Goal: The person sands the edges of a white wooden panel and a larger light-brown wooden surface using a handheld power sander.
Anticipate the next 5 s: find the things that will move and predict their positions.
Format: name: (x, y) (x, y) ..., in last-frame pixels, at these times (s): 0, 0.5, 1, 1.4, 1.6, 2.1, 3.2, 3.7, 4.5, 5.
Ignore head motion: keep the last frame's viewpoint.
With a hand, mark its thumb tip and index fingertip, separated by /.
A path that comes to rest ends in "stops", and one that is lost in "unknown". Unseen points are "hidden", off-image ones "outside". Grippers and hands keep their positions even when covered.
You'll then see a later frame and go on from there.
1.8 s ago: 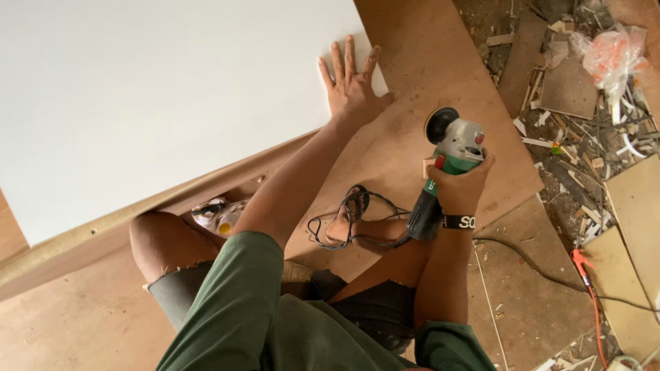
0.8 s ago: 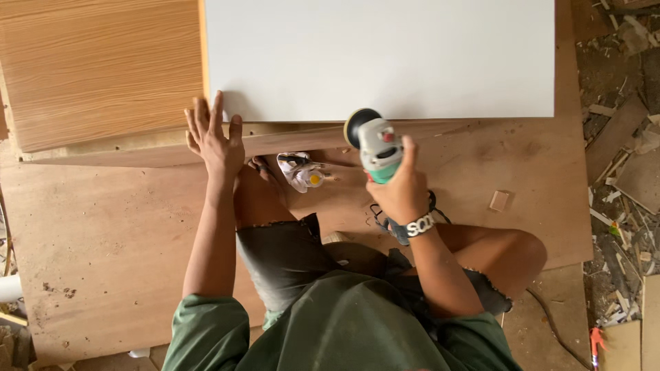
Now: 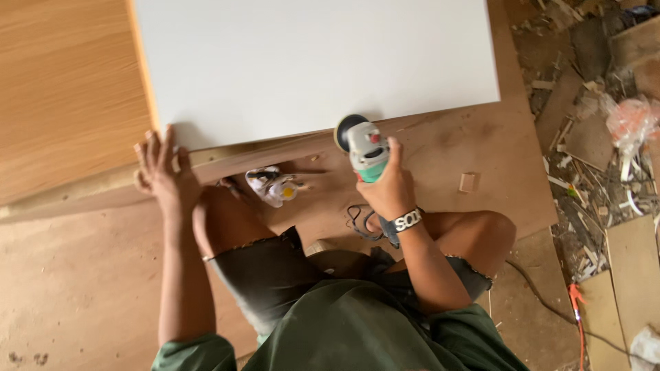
green handheld power sander: (371, 170) (504, 157) (463, 170) (309, 199) (285, 205) (289, 200) (512, 156) (523, 178) (471, 198) (450, 189)
white panel with wood-grain back: (315, 36) (312, 24) (349, 45) (342, 47) (342, 47) (342, 47) (362, 23) (346, 36) (363, 35) (373, 30)
left hand: (185, 151)/(169, 125) (178, 152)/(155, 129) (212, 170)/(193, 149) (202, 160)/(201, 151) (200, 159)/(202, 154) (214, 157)/(219, 156) (387, 111)/(417, 86) (338, 119)/(358, 101) (404, 70)/(373, 34) (394, 68)/(368, 33)
right hand: (361, 181)/(387, 140) (488, 157)/(534, 133) (445, 172)/(495, 140) (301, 214)/(314, 164) (281, 218)/(287, 167) (287, 211)/(294, 162) (501, 146)/(552, 143) (507, 164)/(543, 161) (465, 190)/(476, 181) (445, 181)/(462, 169)

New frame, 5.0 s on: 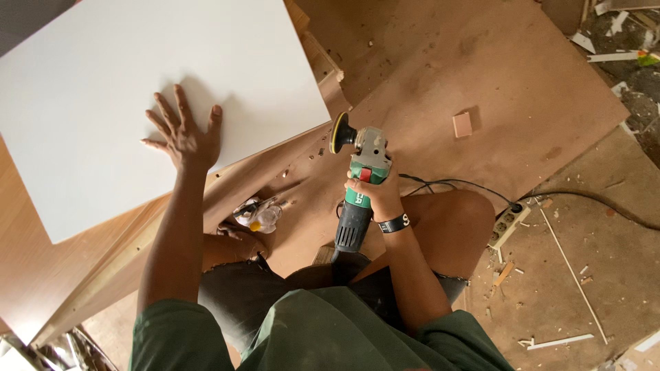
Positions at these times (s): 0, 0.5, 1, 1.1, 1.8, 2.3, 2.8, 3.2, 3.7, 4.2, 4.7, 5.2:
green handheld power sander: (363, 183) (358, 184) (355, 185) (356, 184) (355, 185) (353, 186) (359, 183) (355, 183) (358, 183) (358, 182) (357, 182) (391, 174)
white panel with wood-grain back: (160, 93) (156, 95) (159, 97) (161, 97) (169, 95) (171, 93) (174, 91) (175, 91) (175, 90) (176, 90) (177, 91) (166, 99)
left hand: (216, 106)/(176, 87) (215, 105)/(176, 86) (216, 104)/(177, 86) (216, 105)/(177, 86) (217, 105)/(178, 85) (217, 103)/(179, 85) (217, 102)/(179, 84) (217, 103)/(179, 85) (217, 103)/(178, 85) (218, 103)/(180, 84) (219, 105)/(180, 86) (331, 125)/(319, 94)
right hand: (347, 180)/(376, 151) (341, 178)/(368, 151) (337, 179)/(371, 150) (339, 178)/(372, 150) (341, 179)/(375, 154) (345, 180)/(377, 153) (345, 178)/(377, 150) (342, 178)/(372, 152) (343, 179)/(372, 152) (341, 179)/(371, 152) (342, 180)/(375, 151) (372, 167)/(407, 146)

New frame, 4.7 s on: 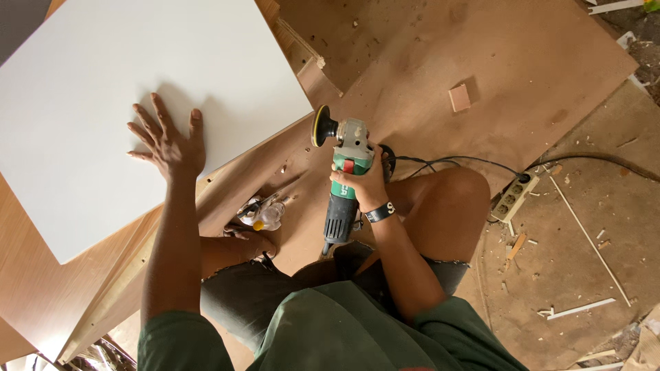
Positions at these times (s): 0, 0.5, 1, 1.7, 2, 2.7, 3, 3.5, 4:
green handheld power sander: (348, 174) (381, 165) (398, 167) (384, 177) (366, 198) (360, 209) (377, 191) (370, 195) (382, 170)
white panel with wood-grain back: (150, 103) (136, 113) (127, 124) (106, 172) (102, 184) (135, 158) (149, 142) (140, 152) (140, 152)
left hand: (196, 112)/(153, 96) (314, 119)/(297, 88) (323, 106)/(306, 90) (287, 241)/(283, 227) (238, 244)/(221, 241) (227, 207)/(245, 217) (192, 197)/(209, 199) (323, 297)/(296, 275) (383, 221)/(355, 180)
right hand: (331, 173)/(363, 140) (360, 157)/(394, 131) (372, 150)/(414, 127) (373, 159)/(418, 132) (356, 177)/(395, 151) (361, 179)/(358, 163) (382, 162)/(374, 154) (384, 167)/(366, 158) (358, 164)/(370, 164)

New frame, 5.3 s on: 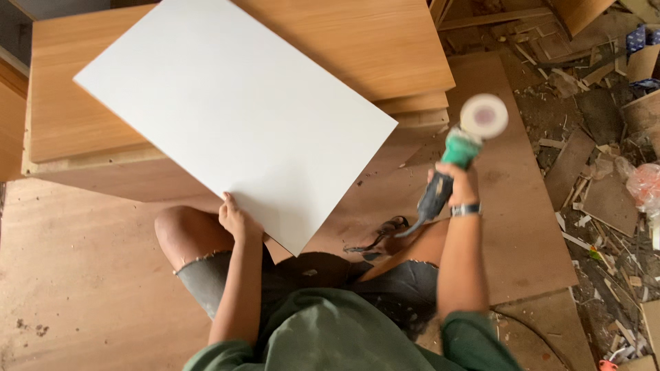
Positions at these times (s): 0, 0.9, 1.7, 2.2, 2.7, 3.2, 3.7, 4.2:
green handheld power sander: (456, 160) (395, 45) (397, 43) (397, 43) (397, 43) (397, 43) (397, 43) (404, 37)
white panel with wood-grain back: (242, 115) (211, 113) (168, 160) (148, 135) (184, 70) (207, 121) (238, 87) (242, 80)
left hand: (226, 195)/(236, 204) (199, 184)/(213, 195) (82, 187)/(103, 213) unknown
right hand: (431, 164)/(441, 160) (390, 59)/(405, 55) (287, 147)/(307, 147) (255, 225)/(253, 213) (344, 77)/(379, 18) (344, 155)/(341, 134) (343, 149)/(341, 132) (402, 70)/(428, 46)

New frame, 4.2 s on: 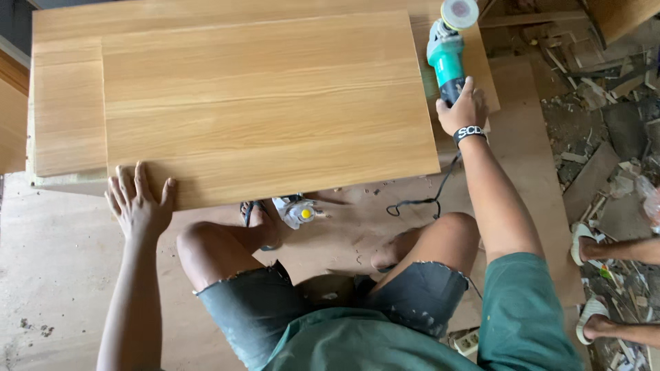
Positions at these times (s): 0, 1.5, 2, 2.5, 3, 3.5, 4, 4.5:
white panel with wood-grain back: (268, 105) (375, 89) (445, 66) (324, 128) (219, 134) (195, 153) (225, 162) (278, 151)
left hand: (170, 180)/(137, 163) (200, 218)/(197, 227) (353, 190)/(351, 194) (417, 139)/(369, 109) (178, 152)/(113, 152) (109, 178)/(55, 187) (141, 171)/(138, 170) (217, 163)/(204, 165)

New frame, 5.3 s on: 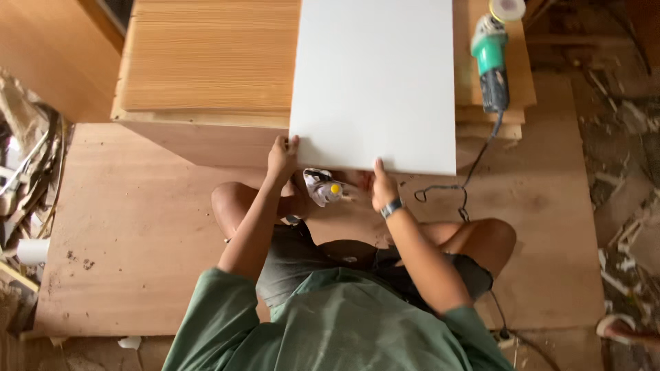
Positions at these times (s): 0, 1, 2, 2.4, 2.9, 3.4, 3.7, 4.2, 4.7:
green handheld power sander: (491, 60) (491, 60) (492, 90) (438, 170) (366, 192) (319, 183) (334, 181) (353, 181) (320, 170)
white panel with wood-grain back: (375, 67) (380, 45) (352, 69) stops
left hand: (297, 136)/(291, 142) (295, 127)/(300, 140) (342, 182)/(333, 189) (417, 238)/(424, 200) (370, 242)/(361, 201) (331, 239)/(314, 199) (353, 234)/(337, 194) (376, 235)/(364, 199) (282, 134)/(280, 133)
right hand: (377, 158)/(374, 170) (383, 124)/(373, 143) (481, 114)/(501, 109) (423, 201)/(436, 174) (360, 192)/(378, 167) (319, 181)/(342, 148) (341, 168)/(373, 146) (349, 180)/(393, 149) (328, 188)/(351, 157)

